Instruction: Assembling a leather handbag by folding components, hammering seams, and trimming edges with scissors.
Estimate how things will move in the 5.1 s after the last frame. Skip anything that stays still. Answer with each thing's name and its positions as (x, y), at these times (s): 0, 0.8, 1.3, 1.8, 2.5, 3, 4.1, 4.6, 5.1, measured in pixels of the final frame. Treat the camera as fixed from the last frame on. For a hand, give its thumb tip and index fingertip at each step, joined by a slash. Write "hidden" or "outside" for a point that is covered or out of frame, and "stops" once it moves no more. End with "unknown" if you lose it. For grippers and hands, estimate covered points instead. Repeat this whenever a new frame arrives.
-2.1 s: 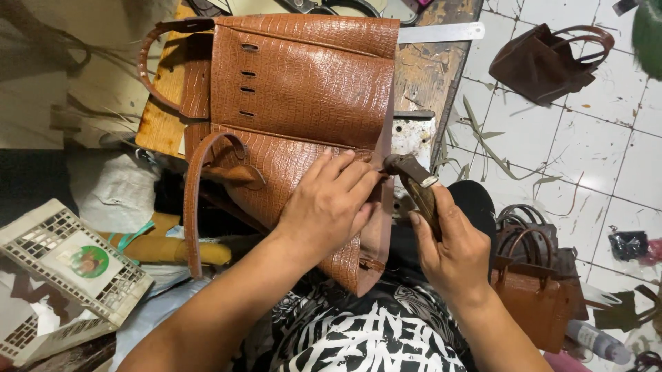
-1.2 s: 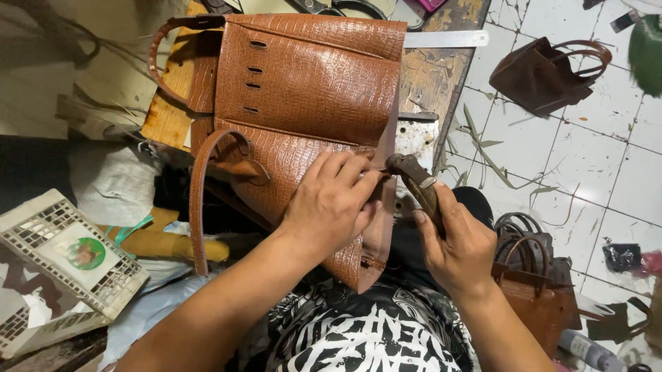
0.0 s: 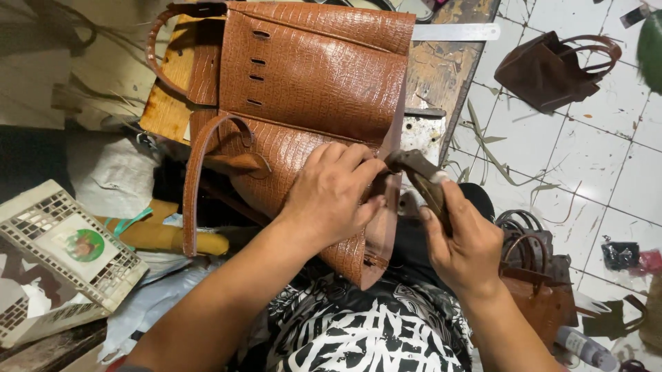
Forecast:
tan crocodile-pattern leather handbag: (302, 128) (305, 124) (303, 124) (301, 126) (302, 126) (304, 122) (309, 123) (319, 121) (318, 121)
wooden-handled hammer: (430, 188) (445, 204) (446, 204) (432, 208) (432, 205) (446, 201) (466, 203) (533, 92) (497, 71)
left hand: (373, 195)/(377, 165) (384, 164)/(377, 164) (382, 166)/(376, 170) (381, 168)/(377, 167) (381, 163)/(377, 166) (385, 165)/(379, 165) (378, 168)/(380, 163) (386, 173)/(394, 165) (388, 178)/(395, 167)
right hand: (420, 203)/(434, 176) (427, 217)/(444, 188) (430, 219)/(443, 190) (429, 225)/(446, 193) (429, 219)/(445, 190) (431, 211)/(449, 183) (433, 208)/(449, 178) (487, 112)/(502, 84) (470, 100)/(480, 70)

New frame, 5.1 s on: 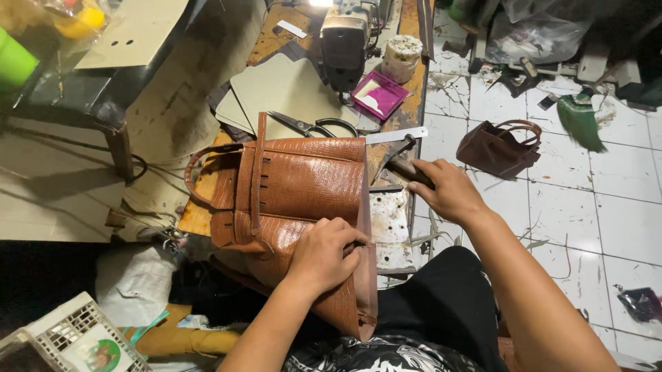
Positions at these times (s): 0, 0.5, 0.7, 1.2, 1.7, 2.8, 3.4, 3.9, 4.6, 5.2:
tan crocodile-pattern leather handbag: (298, 217) (295, 222) (294, 223) (294, 221) (286, 226) (279, 222) (283, 224) stops
wooden-handled hammer: (409, 168) hidden hidden hidden hidden (396, 173) stops
black-handled scissors: (314, 128) (314, 128) (316, 133) (320, 127) (356, 126) (397, 281) (386, 286) stops
left hand: (359, 254)/(363, 244) (363, 252)/(364, 247) (364, 251)/(366, 246) (366, 251)/(371, 245) (354, 253)/(358, 247) (320, 265)/(325, 249) (316, 275)/(315, 260) (321, 280)/(319, 260) stops
right hand: (412, 186)/(414, 165) (352, 139)/(351, 136) (337, 144)/(343, 138) (339, 141)/(345, 130) (385, 142)/(390, 120) (420, 300)/(421, 274) (409, 297)/(410, 274) (403, 290)/(413, 283) (407, 293)/(413, 270) (403, 298)/(410, 277)

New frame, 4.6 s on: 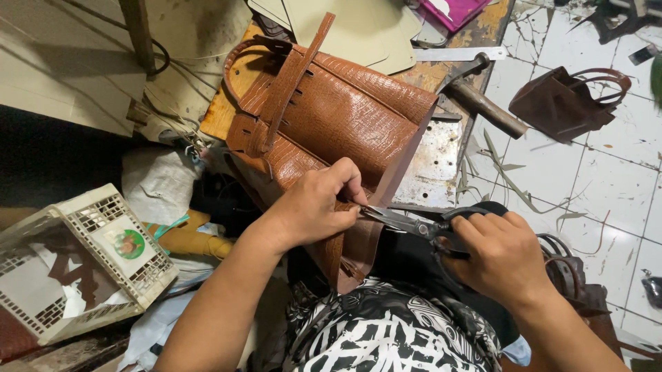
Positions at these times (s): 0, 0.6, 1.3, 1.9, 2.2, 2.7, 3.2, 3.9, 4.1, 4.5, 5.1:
tan crocodile-pattern leather handbag: (323, 148) (325, 149) (325, 150) (322, 152) (317, 156) (320, 162) (317, 167) (279, 261) (317, 284) (423, 368) (403, 286)
black-handled scissors: (432, 230) (429, 233) (456, 218) (502, 136) (465, 90) (431, 82) (470, 109) stops
left hand: (355, 213)/(355, 195) (356, 213)/(353, 194) (354, 209)/(353, 194) (358, 215)/(363, 202) (337, 205)/(340, 196) (295, 182)/(293, 180) (251, 165)/(244, 165) (146, 259)/(110, 247) (241, 328)/(232, 323) (381, 340)/(289, 277) (307, 263)/(303, 227)
right hand: (442, 246)/(455, 224) (434, 251)/(448, 231) (456, 221)/(471, 223) (496, 168)/(519, 146) (465, 113)/(486, 96) (441, 103)/(451, 80) (409, 144)/(427, 80) (397, 107)/(375, 78) (368, 82)/(341, 58) (382, 256)/(332, 250) (456, 341)/(475, 286)

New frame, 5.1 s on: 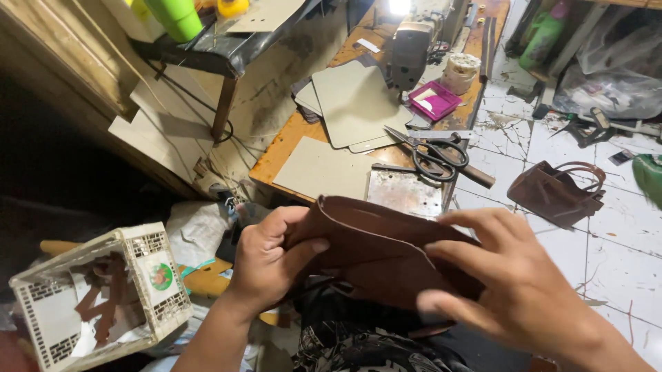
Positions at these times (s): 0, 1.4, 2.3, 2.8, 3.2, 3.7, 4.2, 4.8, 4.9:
tan crocodile-pattern leather handbag: (388, 258) (406, 276) (379, 281) (377, 279) (339, 268) (331, 262) (348, 266) (334, 255) (336, 257)
left hand: (323, 250)/(322, 221) (359, 294)/(348, 251) (335, 270)/(342, 239) (365, 268)/(326, 243) (269, 218)/(280, 198) (327, 126)/(306, 141) (378, 180)/(370, 180) (384, 225)/(393, 212) (385, 232)/(395, 220)
right hand: (427, 294)/(435, 255) (398, 294)/(387, 268) (437, 281)/(401, 268) (388, 240)/(360, 213) (386, 221)/(352, 200) (381, 244)/(370, 211) (390, 264)/(389, 237) (392, 275)/(393, 252) (391, 276)/(393, 252)

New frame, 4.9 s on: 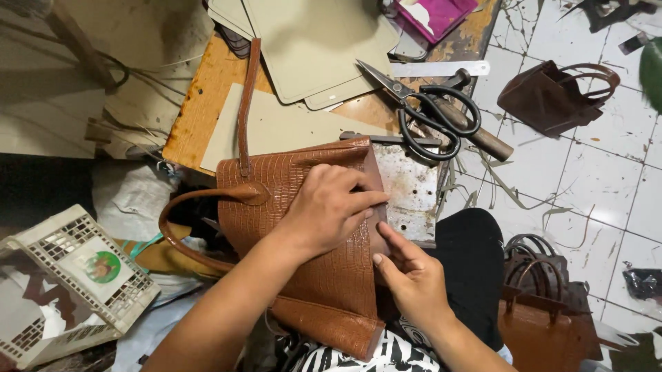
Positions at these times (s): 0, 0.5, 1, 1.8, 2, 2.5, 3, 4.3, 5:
black-handled scissors: (417, 104) (417, 104) (417, 104) (429, 119) (459, 184) (454, 226) (448, 227) (444, 230) (435, 125)
left hand: (371, 210)/(386, 196) (377, 208)/(377, 208) (374, 213)/(369, 212) (369, 214)/(368, 208) (366, 211)/(367, 207) (364, 210)/(367, 208) (365, 212)/(365, 205) (369, 216)/(364, 201) (376, 222)/(374, 216)
right hand: (376, 263)/(380, 228) (400, 224)/(397, 213) (391, 214)/(387, 205) (467, 153)/(474, 142) (486, 204)/(493, 193) (486, 256)/(484, 215) (478, 249)/(471, 216) (468, 241)/(476, 231) (439, 157)/(458, 127)

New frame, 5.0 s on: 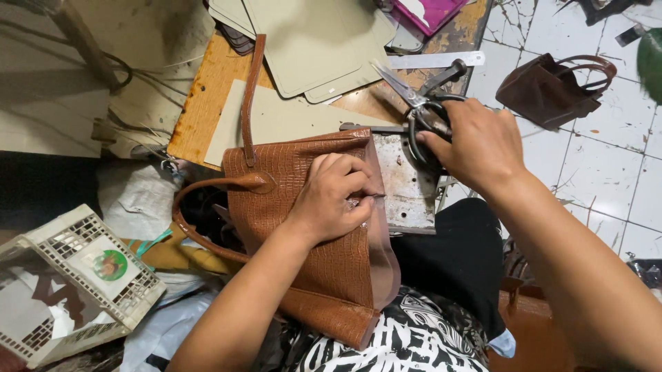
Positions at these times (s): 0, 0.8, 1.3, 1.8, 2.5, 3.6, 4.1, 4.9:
black-handled scissors: (424, 107) (400, 107) (400, 107) (400, 107) (400, 107) (400, 107) (395, 109) (340, 63)
right hand: (429, 139)/(447, 110) (388, 200)/(385, 189) (390, 195)/(389, 187) (388, 191)/(388, 185) (384, 194)/(391, 187) (394, 194)/(399, 186) (416, 140)/(426, 118) (360, 88)/(371, 72)

